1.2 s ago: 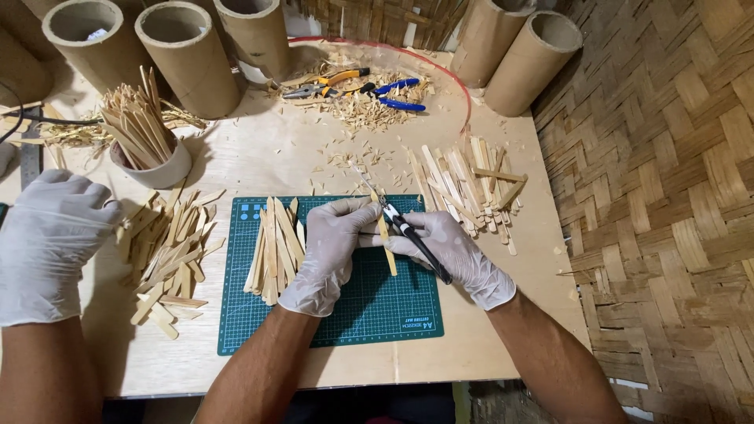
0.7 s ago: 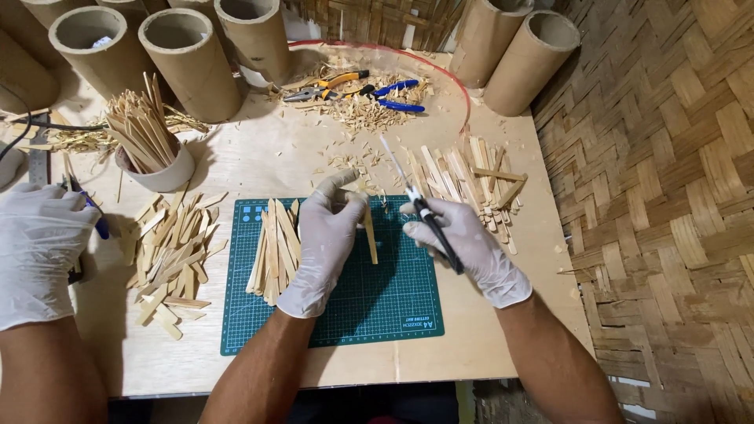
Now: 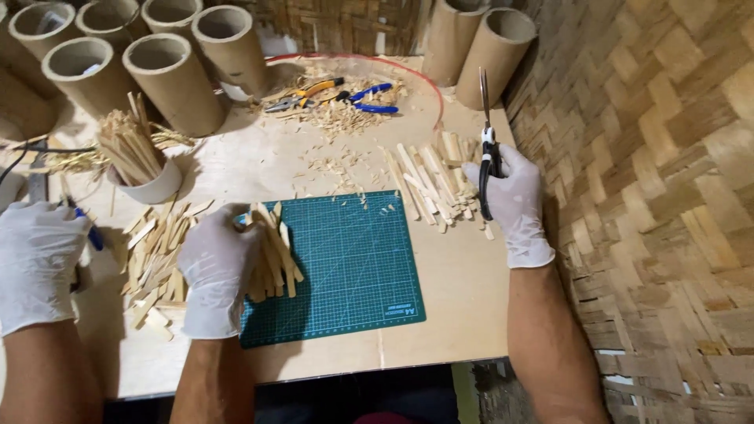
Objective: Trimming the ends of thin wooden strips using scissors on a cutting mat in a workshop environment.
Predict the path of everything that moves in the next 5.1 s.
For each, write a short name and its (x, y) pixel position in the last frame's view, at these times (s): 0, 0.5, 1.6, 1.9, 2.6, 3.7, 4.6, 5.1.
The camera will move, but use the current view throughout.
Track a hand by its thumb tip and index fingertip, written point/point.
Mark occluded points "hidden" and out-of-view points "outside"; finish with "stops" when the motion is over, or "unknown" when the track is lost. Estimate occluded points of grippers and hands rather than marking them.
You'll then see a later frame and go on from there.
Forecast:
black and white scissors: (488, 147) (495, 147) (462, 153) (470, 141) (411, 182) (492, 139) (522, 139) (461, 155)
thin wooden strip: hidden hidden hidden hidden (386, 216) (385, 221) (408, 185) hidden
thin wooden strip: hidden hidden hidden hidden hidden hidden (471, 142) (396, 164)
left hand: (260, 225)/(249, 208) (379, 221)/(373, 219) (398, 236)/(401, 224) (396, 232)/(400, 216) (388, 206)/(389, 215) (382, 214)/(373, 202) (403, 184)/(406, 180) (376, 197)/(369, 177)
right hand: (465, 166)/(480, 150) (489, 162)/(498, 138) (458, 169)/(463, 135) (469, 158)/(476, 127) (396, 208)/(404, 176) (489, 155)/(499, 136) (497, 155)/(512, 143) (428, 178)/(439, 162)

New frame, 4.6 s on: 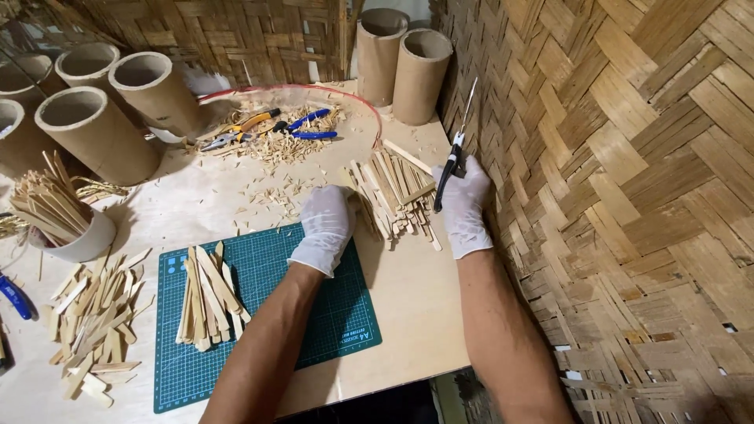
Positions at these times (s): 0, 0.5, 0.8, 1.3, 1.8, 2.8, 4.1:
black and white scissors: (456, 150) (392, 174) (349, 203) (321, 230) (319, 236) (328, 237) (307, 247)
thin wooden strip: (409, 158) (329, 190) (299, 226) (284, 257) (295, 256) stops
left hand: (352, 205)/(355, 201) (313, 225)/(307, 205) (276, 223)/(278, 208) (276, 227)/(285, 233) (290, 238)/(294, 235) stops
right hand: (435, 168)/(448, 154) (362, 200)/(373, 183) (324, 228)/(332, 206) (308, 262)/(310, 236) (307, 265)/(310, 242) (319, 265)/(317, 249) (302, 280)/(304, 265)

